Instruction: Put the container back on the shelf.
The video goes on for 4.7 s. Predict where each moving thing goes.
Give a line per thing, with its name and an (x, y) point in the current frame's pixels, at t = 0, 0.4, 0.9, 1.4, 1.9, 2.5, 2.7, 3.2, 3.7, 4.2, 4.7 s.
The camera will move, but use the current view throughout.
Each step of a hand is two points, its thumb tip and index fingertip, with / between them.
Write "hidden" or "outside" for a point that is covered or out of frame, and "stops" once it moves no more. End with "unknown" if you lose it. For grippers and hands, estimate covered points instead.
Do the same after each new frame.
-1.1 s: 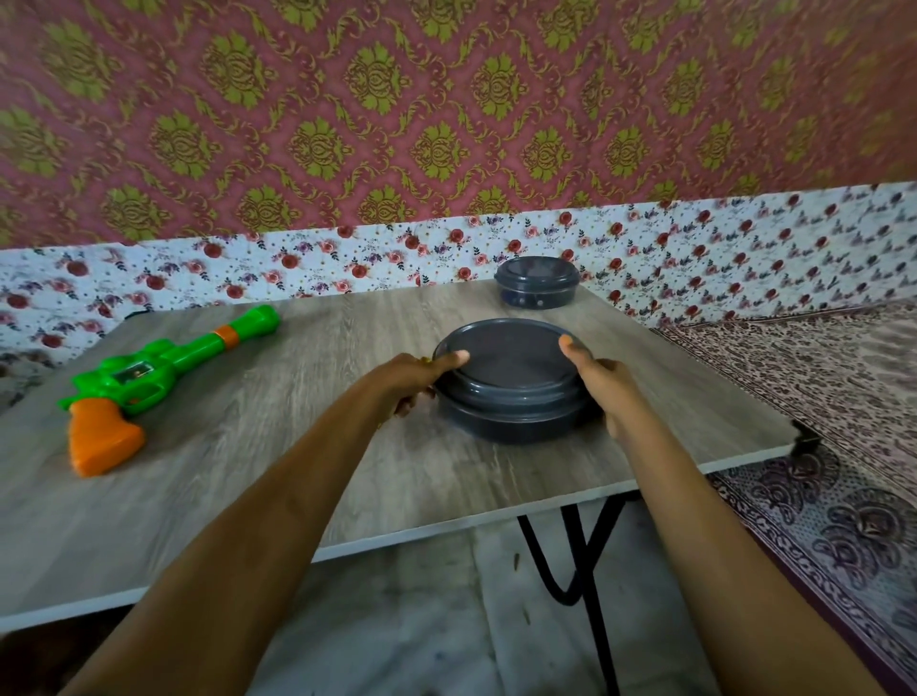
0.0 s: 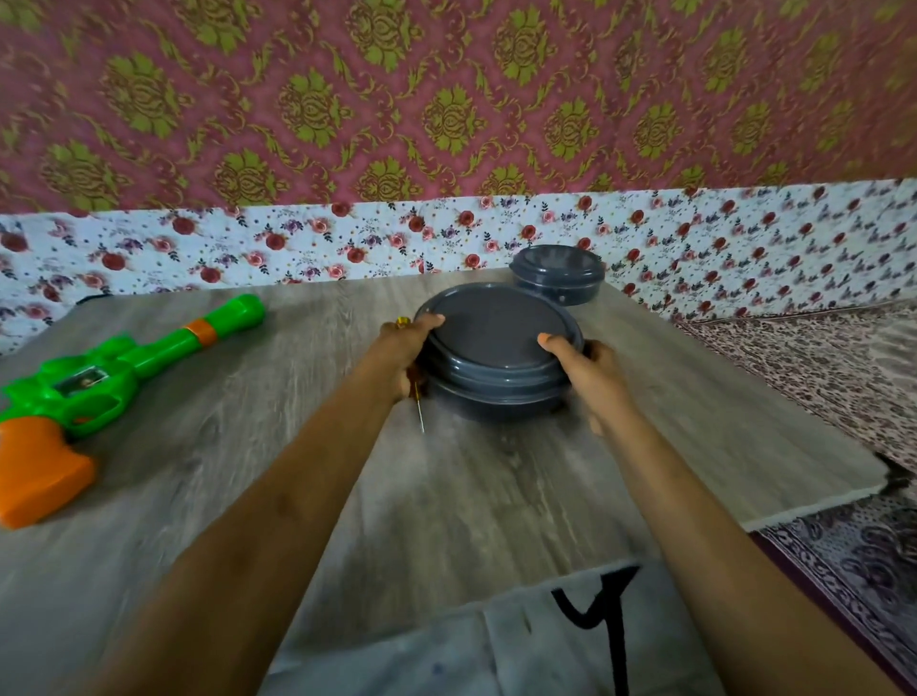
large gray round container: (497, 347) (424, 300) (414, 227) (444, 221) (453, 251) (368, 235) (237, 225) outside outside outside outside
small gray round container: (557, 273) (557, 273) (557, 273) (557, 273) (555, 272) (502, 238) (408, 220) (170, 215) (44, 216) outside outside
yellow-handled screwdriver: (413, 376) (356, 335) (334, 269) (382, 259) (402, 281) (307, 284) (146, 290) outside outside hidden hidden
left hand: (445, 316)/(425, 330) (381, 283)/(373, 296) (356, 202)/(353, 230) (399, 202)/(389, 221) (413, 232)/(401, 247) (309, 222)/(305, 236) (152, 214)/(151, 232) outside outside unknown
right hand: (538, 332)/(547, 341) (456, 278)/(467, 289) (503, 198)/(514, 221) (564, 262)/(572, 292) (565, 266)/(574, 295) (521, 233)/(526, 251) (425, 216)/(433, 234) (180, 201)/(196, 225) (50, 187)/(75, 221) outside outside

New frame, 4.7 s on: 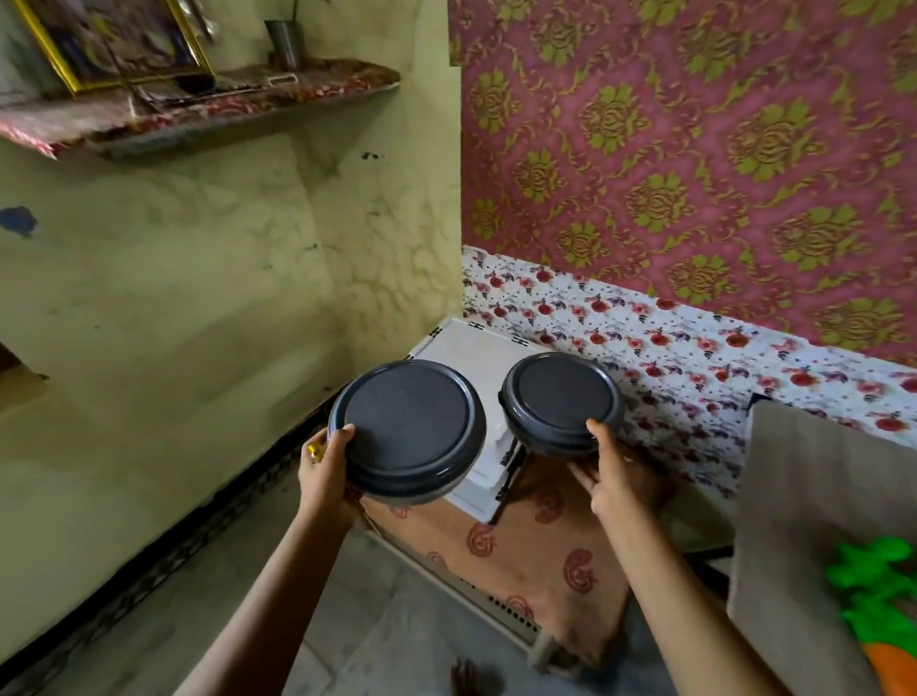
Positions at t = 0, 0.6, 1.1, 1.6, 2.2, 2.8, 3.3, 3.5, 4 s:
large gray round container: (407, 429) (382, 363) (371, 358) (362, 417) (419, 447) (447, 440) (442, 432) stops
small gray round container: (562, 403) (484, 350) (477, 354) stops
yellow-handled screwdriver: (315, 453) (310, 377) (305, 365) (306, 447) (372, 442) (394, 453) (392, 436) (382, 441) (372, 350)
left hand: (352, 426)/(345, 427) (340, 357)/(337, 365) (333, 350)/(331, 356) (334, 406)/(334, 408) (392, 418)/(393, 428) (417, 410)/(417, 411) (405, 397)/(409, 404) (376, 412)/(383, 425) (364, 363)/(371, 352)
right hand: (583, 419)/(593, 432) (496, 354)/(504, 375) (492, 365)/(490, 384) (401, 413)/(404, 428) (450, 448)/(454, 456) (488, 438)/(500, 444) (476, 448)/(476, 446) (455, 463)/(455, 463) (440, 384)/(448, 376)

